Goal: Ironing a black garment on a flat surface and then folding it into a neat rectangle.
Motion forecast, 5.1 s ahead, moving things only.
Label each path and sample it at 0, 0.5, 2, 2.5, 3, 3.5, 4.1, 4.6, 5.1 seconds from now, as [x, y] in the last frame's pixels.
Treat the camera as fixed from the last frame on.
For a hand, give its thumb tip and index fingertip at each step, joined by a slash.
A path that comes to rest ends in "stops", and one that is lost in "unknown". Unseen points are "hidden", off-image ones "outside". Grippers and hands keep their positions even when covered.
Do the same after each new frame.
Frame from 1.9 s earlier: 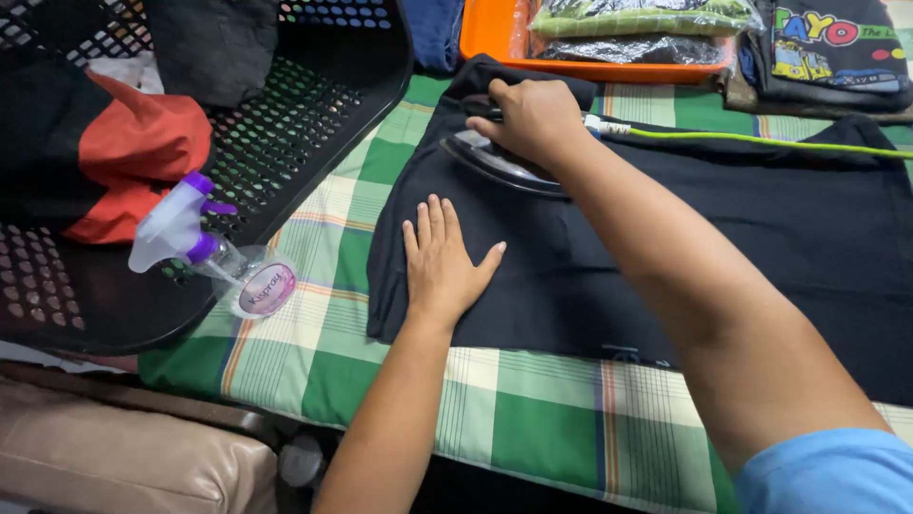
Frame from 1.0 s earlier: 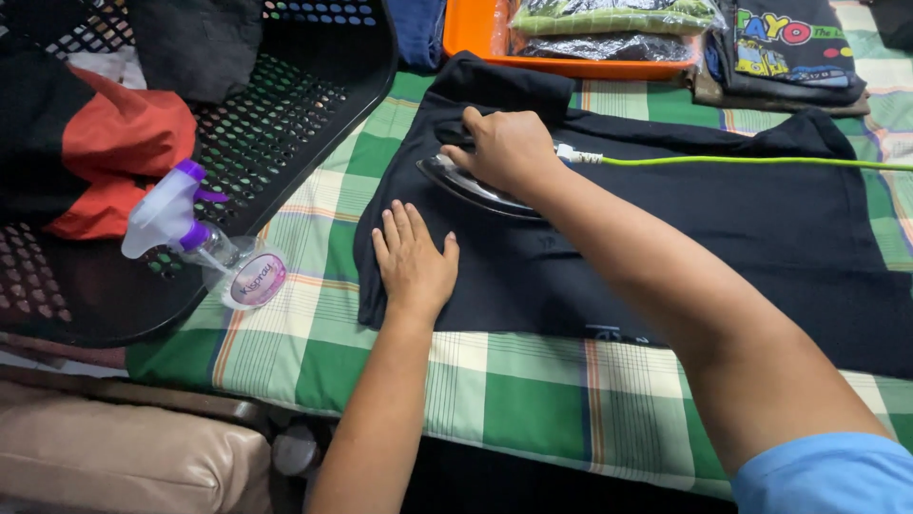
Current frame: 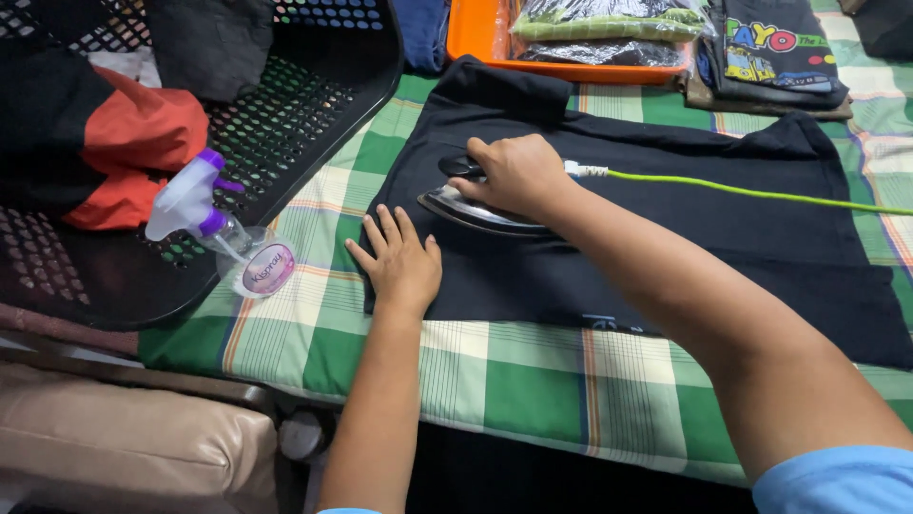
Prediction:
clothes iron with green cord: [492, 200] [499, 195] [506, 159] [527, 200] [691, 247] outside outside outside outside
left hand: [430, 239]/[397, 213] [453, 241]/[421, 211] [461, 244]/[420, 212] [454, 242]/[411, 215] [454, 237]/[416, 210] [441, 309]/[407, 271] [432, 315]/[387, 282] [429, 311]/[385, 282] [495, 200]/[460, 168]
right hand: [457, 184]/[483, 162] [457, 174]/[486, 153] [467, 131]/[491, 115] [486, 186]/[510, 160] [648, 201]/[687, 191] outside outside outside [604, 251]/[611, 235]

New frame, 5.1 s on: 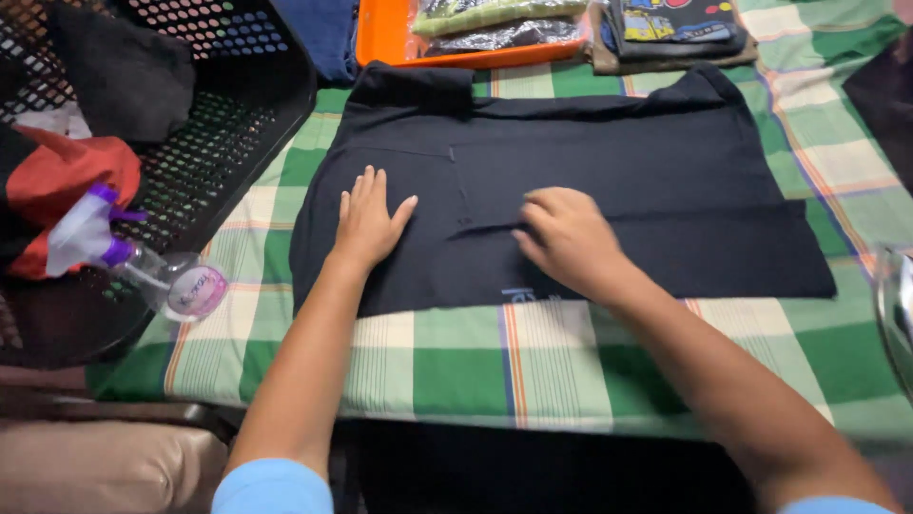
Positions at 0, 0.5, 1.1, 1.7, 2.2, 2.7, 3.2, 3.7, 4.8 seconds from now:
left hand: [414, 200]/[380, 175] [366, 152]/[350, 137] [350, 159]/[339, 148] [307, 244]/[315, 229] [317, 308]/[327, 289] [321, 301]/[321, 277] [327, 240]/[314, 226] [324, 219]/[312, 209] [386, 246]/[337, 225]
right hand: [521, 234]/[524, 217] [442, 165]/[447, 150] [440, 158]/[441, 146] [441, 244]/[439, 239] [444, 286]/[443, 285] [434, 284]/[439, 281] [455, 230]/[466, 206] [460, 223]/[460, 205] [412, 259]/[434, 215]

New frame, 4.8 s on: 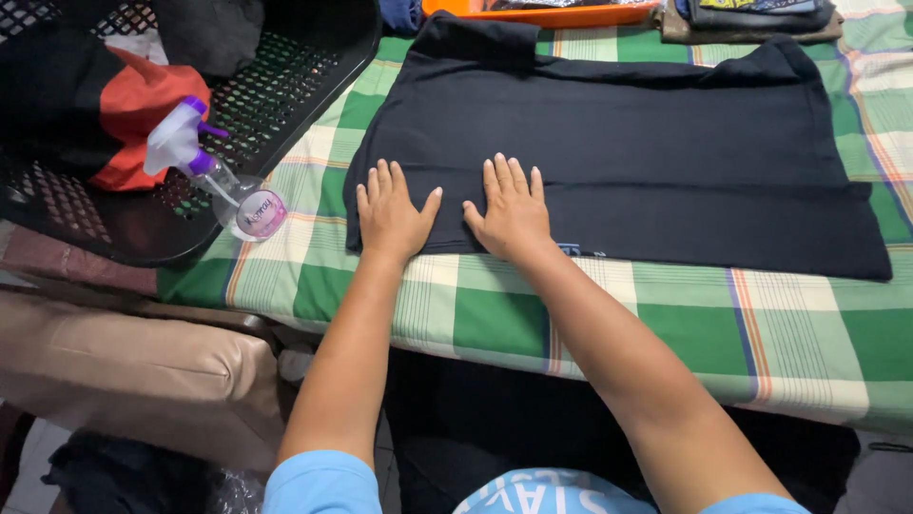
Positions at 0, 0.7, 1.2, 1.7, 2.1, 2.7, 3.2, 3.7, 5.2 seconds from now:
clothes iron with green cord: outside outside outside outside outside outside [821, 257] [459, 193] [439, 176]
left hand: [441, 191]/[395, 168] [422, 200]/[383, 164] [554, 197]/[512, 162] [445, 206]/[403, 176] [438, 210]/[398, 175] [462, 291]/[431, 257] [458, 281]/[424, 238] [454, 251]/[407, 224] [455, 263]/[408, 229]
right hand: [465, 206]/[488, 167] [524, 239]/[530, 194] [703, 325]/[719, 281] [715, 336]/[736, 291] [828, 335]/[841, 297] unknown

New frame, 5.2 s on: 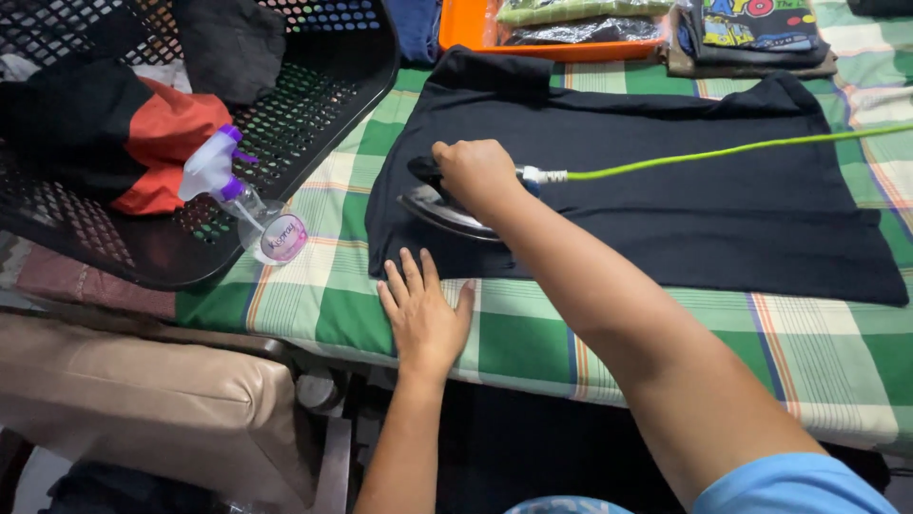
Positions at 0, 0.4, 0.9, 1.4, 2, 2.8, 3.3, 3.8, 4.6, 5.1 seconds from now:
clothes iron with green cord: [459, 203] [463, 205] [464, 201] [472, 199] [470, 198] [464, 208] [465, 216] [461, 223] [468, 232] [465, 244]
left hand: [473, 288]/[425, 254] [475, 289]/[426, 255] [465, 300]/[418, 266] [466, 299]/[418, 265] [467, 299]/[418, 265] [466, 298]/[418, 265] [466, 297]/[417, 267] [465, 298]/[417, 268] [462, 298]/[410, 270] [427, 301]/[396, 277]
right hand: [453, 180]/[447, 157] [450, 180]/[450, 162] [458, 181]/[454, 164] [461, 160]/[461, 158] [464, 167]/[460, 154] [459, 190]/[455, 171] [458, 194]/[455, 176] [456, 209]/[449, 188] [458, 215]/[456, 193] [457, 227]/[453, 206]

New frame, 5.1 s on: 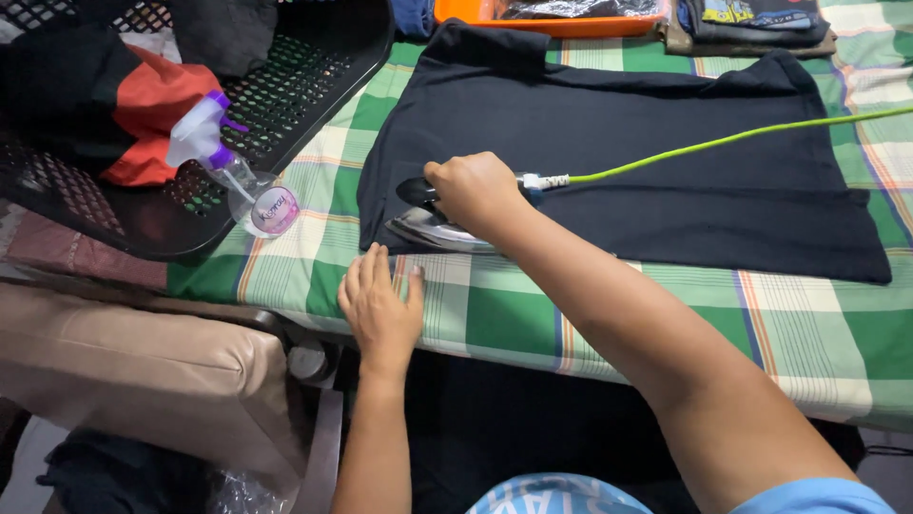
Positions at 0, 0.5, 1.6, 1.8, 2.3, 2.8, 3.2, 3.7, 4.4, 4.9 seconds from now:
clothes iron with green cord: [454, 218] [450, 223] [454, 215] [452, 218] [450, 217] [451, 209] [450, 198] [449, 188] [449, 184] [450, 175]
left hand: [415, 275]/[384, 251] [409, 277]/[378, 256] [410, 280]/[379, 255] [410, 278]/[380, 255] [417, 278]/[394, 242] [425, 274]/[398, 245] [425, 277]/[397, 247] [473, 278]/[451, 242] [502, 275]/[476, 239] [501, 275]/[478, 241]
right hand: [446, 202]/[442, 180] [440, 209]/[432, 185] [448, 196]/[446, 176] [445, 202]/[441, 180] [444, 199]/[440, 177] [450, 181]/[448, 167] [448, 181]/[443, 159] [445, 171]/[442, 149] [445, 165]/[437, 141] [446, 153]/[443, 134]

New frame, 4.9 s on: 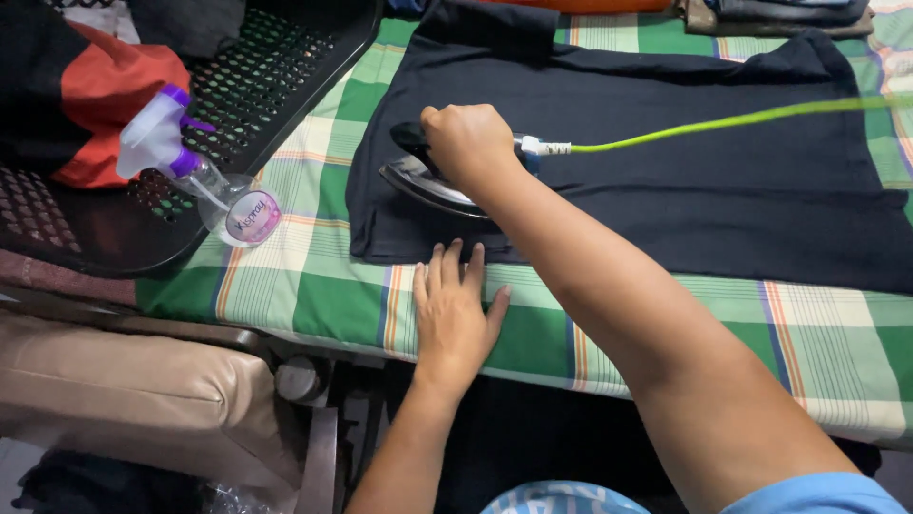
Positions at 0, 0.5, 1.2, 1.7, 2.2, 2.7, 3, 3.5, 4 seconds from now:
clothes iron with green cord: [448, 176] [448, 174] [454, 167] [452, 168] [457, 166] [466, 172] [477, 168] [493, 160] [478, 154]
left hand: [507, 291]/[481, 253] [469, 245]/[423, 229] [469, 246]/[427, 234] [469, 246]/[427, 233] [469, 245]/[427, 232] [470, 247]/[426, 233] [469, 244]/[426, 233] [468, 242]/[425, 233] [467, 241]/[396, 209]
right hand: [443, 151]/[440, 130] [443, 148]/[439, 127] [447, 133]/[444, 118] [444, 139]/[440, 119] [448, 138]/[447, 121] [454, 148]/[454, 126] [472, 141]/[468, 119] [490, 139]/[487, 114] [472, 132]/[468, 103]

